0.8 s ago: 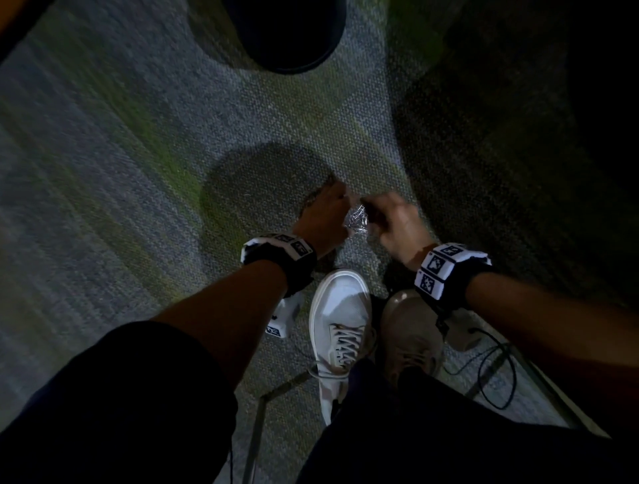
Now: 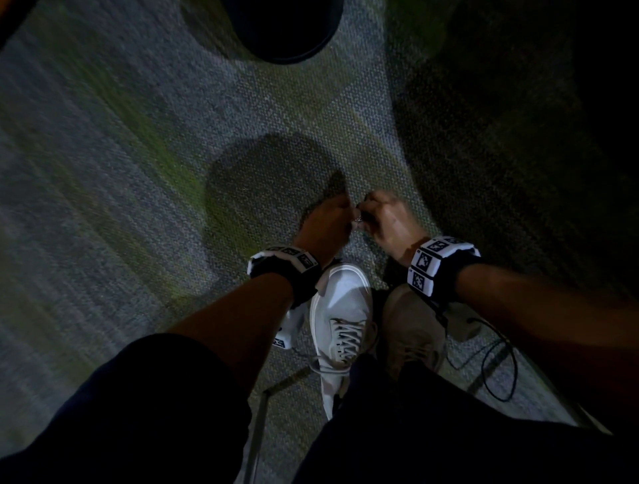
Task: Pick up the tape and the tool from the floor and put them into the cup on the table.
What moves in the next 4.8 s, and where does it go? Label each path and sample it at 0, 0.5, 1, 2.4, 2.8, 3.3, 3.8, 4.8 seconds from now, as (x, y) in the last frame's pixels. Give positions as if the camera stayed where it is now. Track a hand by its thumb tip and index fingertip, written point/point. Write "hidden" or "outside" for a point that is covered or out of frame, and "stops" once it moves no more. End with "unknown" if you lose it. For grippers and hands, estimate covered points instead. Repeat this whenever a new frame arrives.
silver paper clip: (355, 216) (357, 217) (350, 213) (349, 156) hidden hidden hidden hidden
left hand: (352, 230)/(355, 225) (338, 216)/(342, 212) (340, 216)/(344, 213) (339, 166)/(344, 174) unknown
right hand: (362, 222)/(365, 220) (370, 229)/(368, 206) (369, 223)/(365, 207) (418, 162)/(414, 165) unknown

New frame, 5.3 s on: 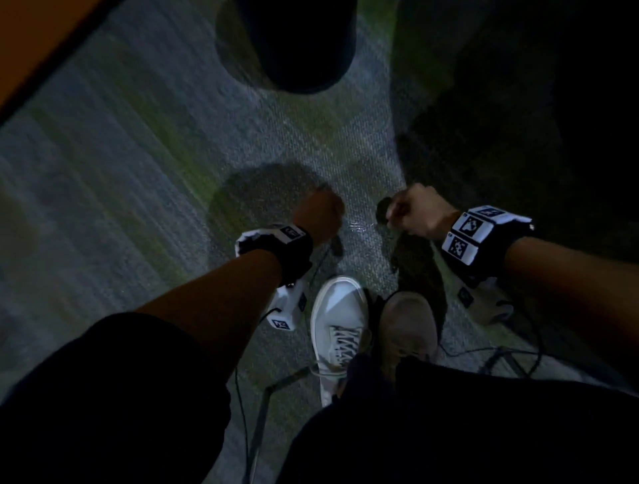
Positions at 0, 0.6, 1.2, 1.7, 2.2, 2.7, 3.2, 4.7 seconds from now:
silver paper clip: (357, 228) (351, 228) (346, 208) hidden hidden hidden hidden hidden
silver paper clip: (364, 229) (364, 229) (364, 229) (364, 229) (352, 219) hidden hidden hidden
left hand: (331, 220)/(330, 224) (344, 234)/(341, 234) (340, 208)/(338, 215) (334, 221)/(335, 220) (344, 234)/(341, 235) (347, 229)/(340, 227) (359, 200)/(359, 197) unknown
right hand: (396, 223)/(391, 225) (366, 235)/(363, 231) (365, 220)/(364, 215) (359, 232)/(360, 225) (363, 237)/(361, 227) (359, 231)/(359, 230) (431, 192)/(423, 191) unknown

